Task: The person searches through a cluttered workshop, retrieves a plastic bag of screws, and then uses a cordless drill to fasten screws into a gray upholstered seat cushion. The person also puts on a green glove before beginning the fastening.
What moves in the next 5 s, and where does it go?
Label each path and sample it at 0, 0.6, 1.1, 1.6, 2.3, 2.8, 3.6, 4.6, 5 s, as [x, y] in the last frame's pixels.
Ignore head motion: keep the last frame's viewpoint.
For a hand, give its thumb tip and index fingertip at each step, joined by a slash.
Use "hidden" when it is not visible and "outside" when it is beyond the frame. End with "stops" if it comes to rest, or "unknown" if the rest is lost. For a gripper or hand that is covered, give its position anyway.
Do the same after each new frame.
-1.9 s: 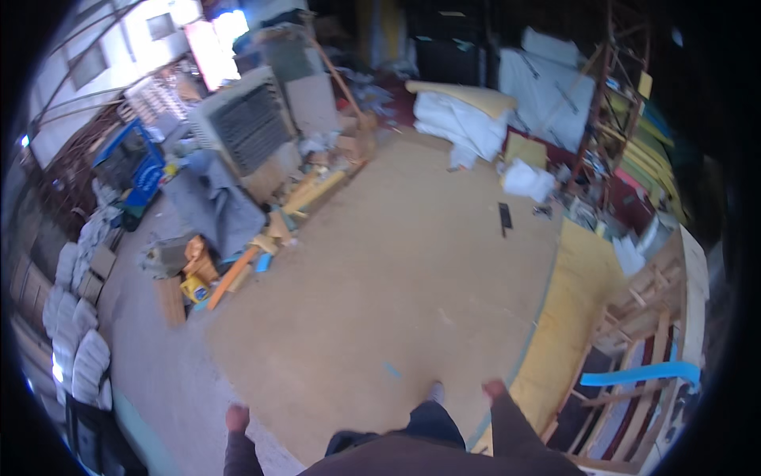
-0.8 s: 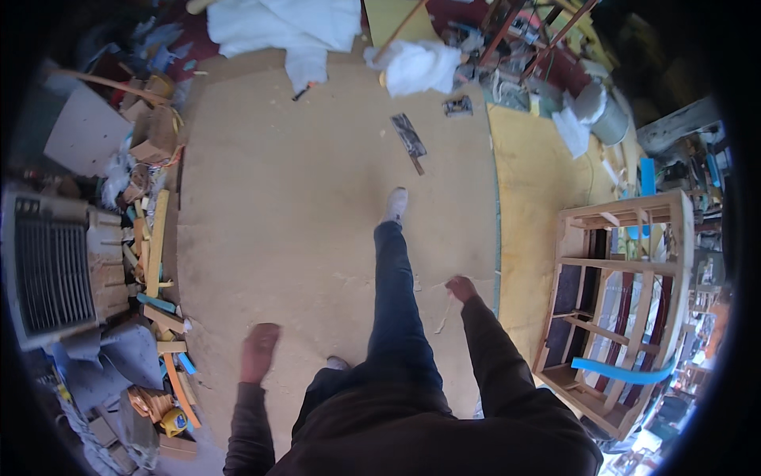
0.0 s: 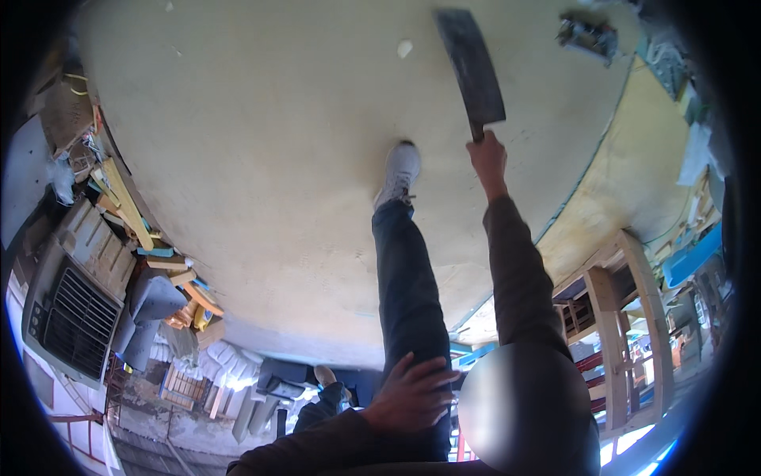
left hand: [439, 414]/[450, 399] [189, 282]/[196, 273] [56, 181]/[64, 176] [39, 130]/[46, 125] unknown
right hand: [471, 142]/[482, 140] [605, 343]/[570, 317] [401, 237]/[419, 134] unknown

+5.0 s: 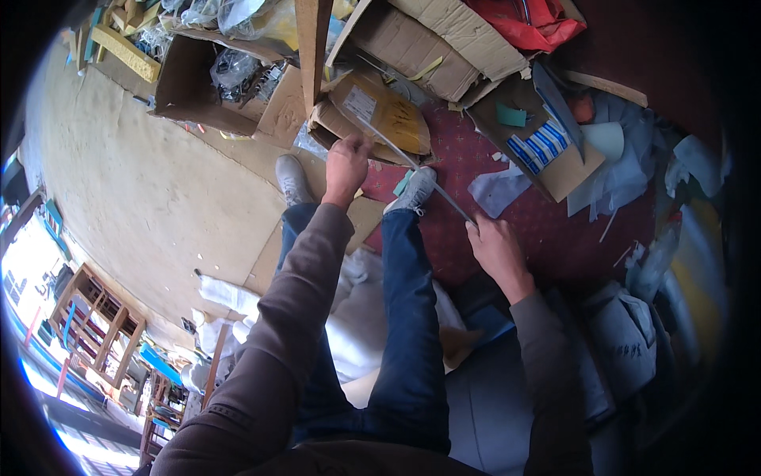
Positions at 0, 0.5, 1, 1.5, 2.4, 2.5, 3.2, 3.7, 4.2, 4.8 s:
cleaver with wooden handle: [416, 167] [418, 152] [408, 141] [453, 186] [450, 188] [456, 190] [434, 260] [393, 243] [389, 243] [386, 241]
cardboard piece with yellow tape: [347, 131] [344, 130] [342, 127] [342, 125] [359, 174] [345, 199] [224, 90] stops
left hand: [368, 143]/[362, 143] [368, 145]/[364, 144] [366, 149]/[363, 148] [329, 147]/[326, 155] [341, 194]/[341, 188] [318, 218]/[317, 206] [202, 120]/[204, 119] [365, 140]/[364, 138] [356, 139]/[360, 128] [382, 96]/[377, 93]
right hand: [468, 224]/[473, 226] [477, 194]/[483, 195] [475, 177]/[479, 180] [483, 245]/[487, 258] [450, 247]/[445, 258] [454, 250]/[450, 261] [439, 310]/[435, 319] [395, 283]/[389, 284] [381, 281]/[373, 283] [381, 275]/[375, 274]

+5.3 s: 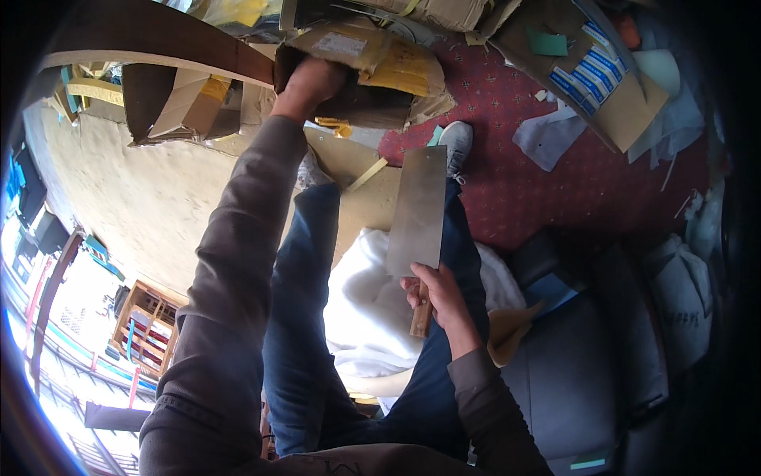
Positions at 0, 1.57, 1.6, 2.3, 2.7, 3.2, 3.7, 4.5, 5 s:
cleaver with wooden handle: [419, 217] [425, 210] [427, 214] [474, 323] [374, 329] [176, 298] [161, 381] hidden hidden
clear plastic bag of dark screws: hidden [322, 182] [314, 200] [260, 436] [189, 447] [156, 387] [166, 388] [78, 338] [82, 341]
left hand: [357, 62]/[354, 43] [288, 206]/[296, 203] [274, 233]/[282, 237] [169, 377]/[208, 402] [141, 406]/[134, 406] [148, 374]/[136, 366] [170, 389]/[160, 380] [82, 367]/[84, 360] [90, 346]/[85, 338]
right hand: [413, 264]/[407, 263] [420, 266]/[408, 271] [424, 272]/[410, 276] [501, 385]/[497, 358] [454, 367]/[461, 328] [222, 292]/[233, 279] [141, 363]/[149, 344] [71, 332]/[80, 337] [72, 340]/[79, 335]

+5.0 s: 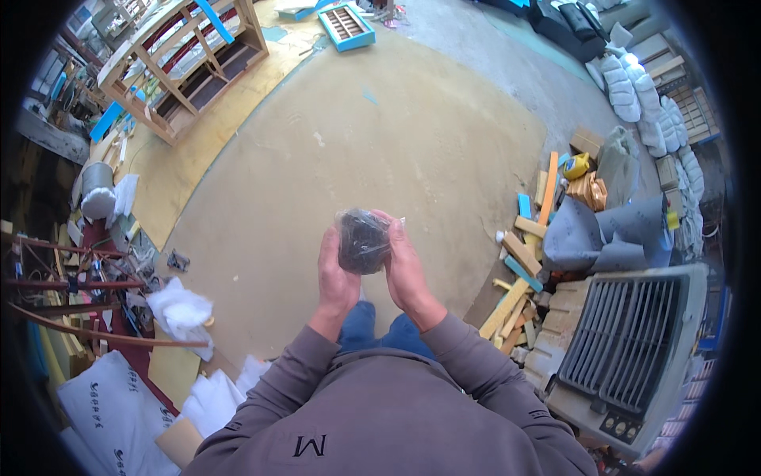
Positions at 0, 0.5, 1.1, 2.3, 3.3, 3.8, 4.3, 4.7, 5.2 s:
clear plastic bag of dark screws: [363, 240] [345, 66] outside outside outside outside outside outside outside
left hand: [327, 232]/[351, 221] [318, 62]/[341, 57] outside outside outside outside outside outside outside
right hand: [397, 222]/[372, 215] [386, 29]/[370, 40] outside outside outside outside outside outside outside

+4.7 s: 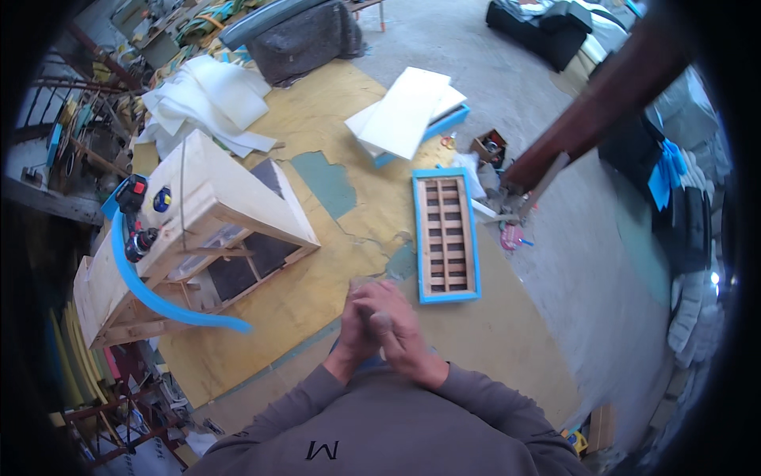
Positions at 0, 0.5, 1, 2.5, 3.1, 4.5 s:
clear plastic bag of dark screws: [371, 309] [325, 136] [344, 43] outside outside hidden
left hand: [359, 293]/[385, 288] [336, 155]/[341, 149] [329, 54]/[351, 60] outside outside/[311, 5] [288, 13]/[280, 13]
right hand: [371, 317]/[357, 303] [319, 129]/[312, 130] [346, 25]/[337, 29] outside outside [413, 38]/[418, 43]

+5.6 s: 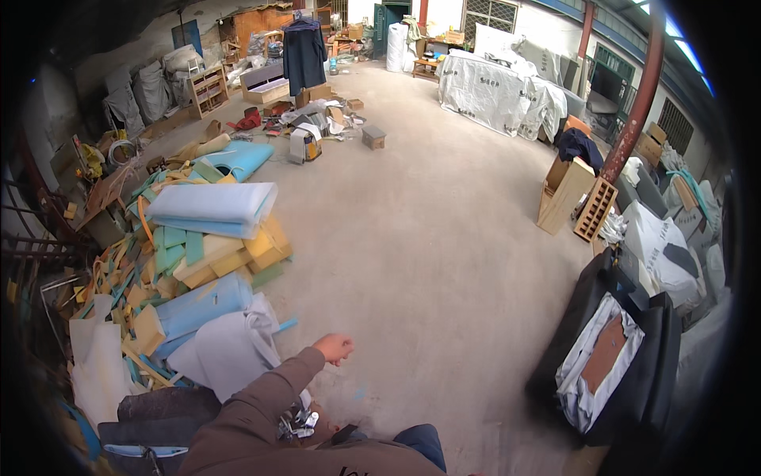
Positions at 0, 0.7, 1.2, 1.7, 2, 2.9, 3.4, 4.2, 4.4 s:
left hand: [351, 349]/[348, 351] [371, 330]/[367, 344] [359, 157]/[358, 161] [391, 189]/[388, 193] [396, 174]/[393, 180] [386, 113]/[385, 117] [359, 88]/[359, 90] [373, 91]/[374, 94] [367, 90]/[368, 93]
right hand: [467, 474]/[464, 475] [505, 243]/[502, 249] [478, 249]/[478, 252] [470, 150]/[470, 154] [462, 119]/[463, 122] [441, 94]/[443, 96] [415, 94]/[417, 97] [399, 85]/[401, 86] [394, 81]/[396, 82]

